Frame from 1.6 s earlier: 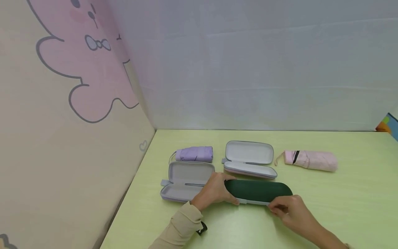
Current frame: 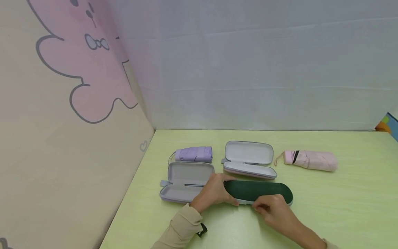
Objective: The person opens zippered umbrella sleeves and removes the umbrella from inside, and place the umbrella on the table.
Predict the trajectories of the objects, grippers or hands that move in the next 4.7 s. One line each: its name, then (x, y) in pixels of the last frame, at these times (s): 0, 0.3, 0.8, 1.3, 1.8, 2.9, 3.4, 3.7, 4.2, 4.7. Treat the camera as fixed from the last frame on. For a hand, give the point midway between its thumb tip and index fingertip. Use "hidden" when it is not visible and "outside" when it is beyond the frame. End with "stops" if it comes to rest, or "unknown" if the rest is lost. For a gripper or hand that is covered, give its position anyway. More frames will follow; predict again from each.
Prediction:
dark green zippered umbrella case: (257, 193) (258, 193) (257, 193) (256, 192) (255, 190) (257, 194) (259, 198) (260, 201) (260, 206) (259, 208)
left hand: (238, 192) (238, 192) (237, 193) (235, 191) (232, 185) (230, 191) (232, 198) (236, 201) (232, 204) (229, 209)
right hand: (252, 209) (250, 209) (245, 210) (243, 208) (245, 206) (271, 193) (287, 185) (285, 185) (276, 198) (274, 199)

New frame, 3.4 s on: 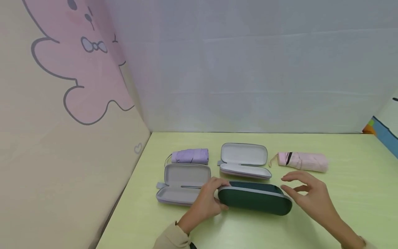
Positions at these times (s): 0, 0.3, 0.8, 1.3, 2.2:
dark green zippered umbrella case: (254, 198) (255, 201) (255, 205) stops
left hand: (228, 199) (232, 201) (228, 204) (226, 209) (226, 204)
right hand: (281, 184) (279, 184) (271, 198) (268, 198) (264, 196)

